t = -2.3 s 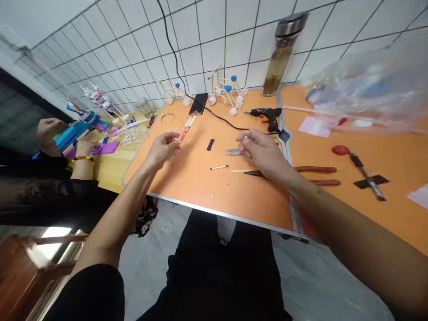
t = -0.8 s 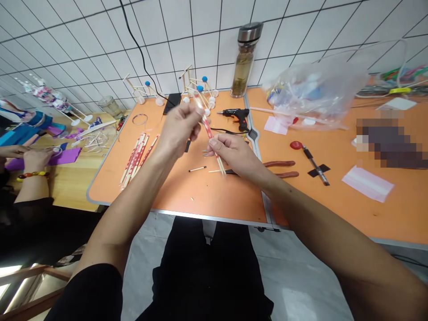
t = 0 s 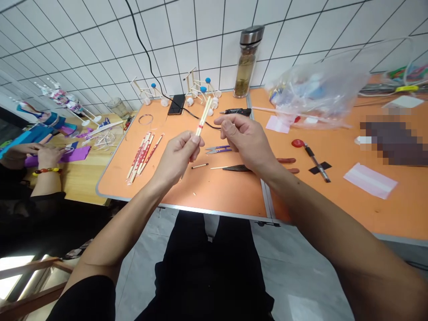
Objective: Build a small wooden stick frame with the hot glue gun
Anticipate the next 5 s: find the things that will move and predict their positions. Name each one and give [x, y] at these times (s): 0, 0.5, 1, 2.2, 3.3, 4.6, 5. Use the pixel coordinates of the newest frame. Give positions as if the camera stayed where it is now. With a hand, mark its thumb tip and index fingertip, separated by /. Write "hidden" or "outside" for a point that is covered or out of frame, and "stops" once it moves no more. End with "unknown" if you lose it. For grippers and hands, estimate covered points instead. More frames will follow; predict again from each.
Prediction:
red-printed chopstick wrapper: [199, 132] [205, 163] [125, 239] hidden hidden hidden hidden
long wooden chopstick: [200, 126] [220, 140] [231, 129] [162, 151] [158, 153] stops
long wooden chopstick: [202, 127] [222, 140] [232, 131] [216, 144] [218, 148] [213, 152] [214, 153]
short wooden stick: hidden hidden hidden hidden [229, 138] [223, 130] [222, 132]
left hand: [203, 130]/[202, 145] [205, 163]/[202, 177] [140, 216]/[142, 209] [162, 149]/[163, 153] [235, 136]/[229, 144] [230, 137]/[229, 144] [231, 140]/[228, 146]
right hand: [219, 120]/[216, 131] [231, 109]/[238, 127] [245, 97]/[248, 118] [221, 120]/[228, 130] [228, 115]/[225, 127] [218, 126]/[223, 131] [216, 127]/[223, 132]

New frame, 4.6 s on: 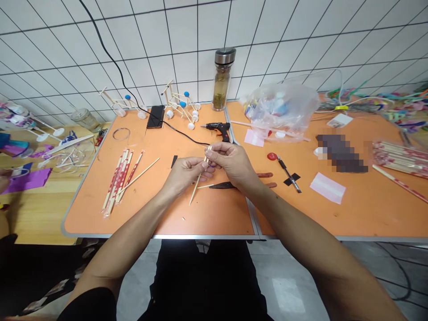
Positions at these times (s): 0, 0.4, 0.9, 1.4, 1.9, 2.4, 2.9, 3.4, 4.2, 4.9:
long wooden chopstick: [199, 177] [200, 178] [201, 182] [200, 172] [202, 170] [200, 160] [199, 158] [199, 158] [203, 160] [207, 159]
short wooden stick: [207, 154] [206, 157] [205, 158] [190, 149] [188, 149] [189, 152] [190, 153] [191, 154] [193, 154] [195, 156]
left hand: [215, 163]/[213, 166] [216, 166]/[213, 168] [216, 167]/[212, 173] [201, 153]/[202, 157] [200, 152]/[202, 156] [190, 145]/[193, 143] [192, 146]/[193, 147] [193, 148]/[194, 146] [194, 149]/[193, 140] [202, 151]/[199, 156]
right hand: [202, 152]/[207, 153] [200, 155]/[207, 155] [200, 156]/[207, 158] [199, 153]/[203, 154] [193, 158]/[195, 165] [198, 159]/[199, 165] [199, 159]/[199, 163] [198, 159]/[196, 160] [198, 159]/[195, 159] [207, 157]/[203, 157]

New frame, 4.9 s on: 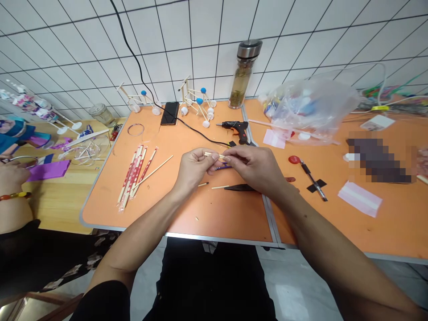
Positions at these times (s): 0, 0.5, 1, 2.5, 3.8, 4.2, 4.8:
long wooden chopstick: [226, 159] [240, 146] [246, 144] [242, 145] [227, 137] [219, 131] [217, 128]
short wooden stick: [213, 155] [210, 149] [217, 148] [216, 164] [207, 158] [204, 153] [201, 151]
red-handled pliers: [257, 187] [257, 187] [257, 187] [257, 187] [257, 187] [261, 188] [267, 193]
left hand: [222, 151]/[217, 156] [215, 144]/[210, 151] [217, 144]/[217, 148] [224, 165]/[218, 172] [218, 157]/[211, 162] [212, 152]/[208, 157] [210, 151]/[205, 154]
right hand: [226, 156]/[221, 157] [219, 152]/[222, 145] [228, 144]/[230, 145] [219, 157]/[222, 158] [250, 169]/[247, 165] [267, 191]/[263, 186] [278, 193]/[274, 193]

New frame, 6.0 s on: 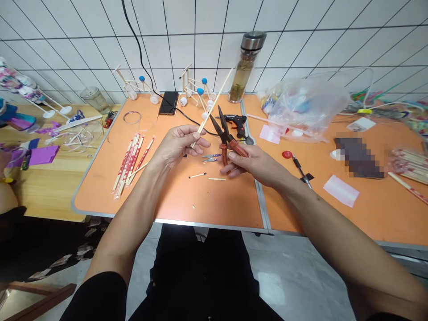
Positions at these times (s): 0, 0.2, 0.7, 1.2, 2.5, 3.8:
long wooden chopstick: [214, 106] [222, 112] [220, 103] [225, 113] [226, 123] [228, 126]
short wooden stick: [198, 136] [203, 139] [201, 137] [207, 141] [208, 146] [209, 148]
red-handled pliers: [228, 140] [226, 142] [237, 151] [224, 152] [225, 144] [227, 148]
left hand: [207, 133]/[204, 135] [212, 138]/[210, 138] [211, 135]/[209, 136] [218, 139]/[212, 141] [214, 147]/[216, 143] [215, 150]/[217, 146]
right hand: [222, 153]/[220, 153] [220, 154]/[220, 155] [238, 154]/[236, 165] [220, 166]/[222, 162] [223, 155]/[219, 154] [223, 156]/[230, 163]

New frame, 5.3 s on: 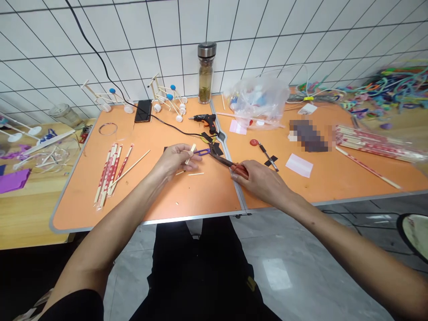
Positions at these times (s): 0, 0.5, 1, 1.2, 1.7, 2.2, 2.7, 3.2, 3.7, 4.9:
long wooden chopstick: [223, 103] [223, 103] [223, 103] [223, 103] [223, 103] [207, 117] [191, 132] [181, 161] hidden hidden
short wooden stick: [190, 154] [186, 150] [186, 150] [185, 152] [175, 145] [174, 144] [166, 138] [167, 140] [185, 149] [186, 150]
short wooden stick: [192, 154] [186, 149] [184, 148] [185, 150] [175, 142] [175, 141] [166, 137] [166, 140] [183, 148] [185, 149]
red-handled pliers: [234, 167] [214, 162] stops
left hand: [197, 153]/[196, 151] [191, 150]/[189, 147] [192, 149]/[190, 148] [194, 148]/[192, 151] [180, 140]/[179, 142] [179, 139]/[178, 141] [171, 129]/[169, 135] [172, 131]/[171, 136] [193, 143]/[189, 148] [193, 147]/[187, 152]
right hand: [232, 173]/[241, 176] [214, 163]/[215, 149] [183, 160]/[184, 145] [182, 162]/[183, 150] [221, 107]/[220, 102] [213, 106]/[217, 103] [206, 140]/[198, 134] [196, 162]/[193, 162] [183, 161]/[181, 139] [182, 159]/[185, 143]

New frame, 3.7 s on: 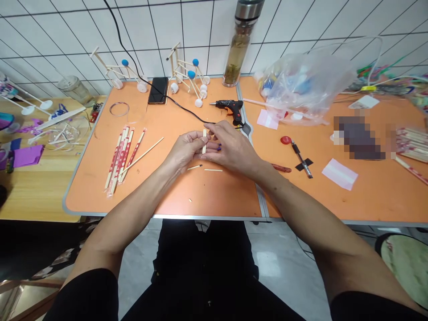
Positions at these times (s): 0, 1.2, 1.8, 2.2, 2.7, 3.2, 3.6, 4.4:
short wooden stick: [204, 141] [205, 142] [190, 129] stops
short wooden stick: [205, 141] [209, 142] [214, 137] [209, 135] stops
black hot glue gun: [230, 108] [230, 108] [230, 108] [230, 108] [231, 107] [238, 92] [242, 99] [225, 127]
left hand: [215, 134]/[209, 140] [216, 140]/[206, 144] [197, 123]/[192, 128] [194, 123]/[191, 127] [198, 124]/[192, 128] [195, 126]/[192, 127] [192, 121]/[189, 124] [193, 120]/[190, 124]
right hand: [200, 155]/[200, 128] [200, 152]/[204, 133] [210, 147]/[212, 128] [209, 137]/[211, 128] [232, 116]/[238, 107] [239, 105]/[244, 103] [233, 117]/[243, 116] [217, 134]/[218, 136]

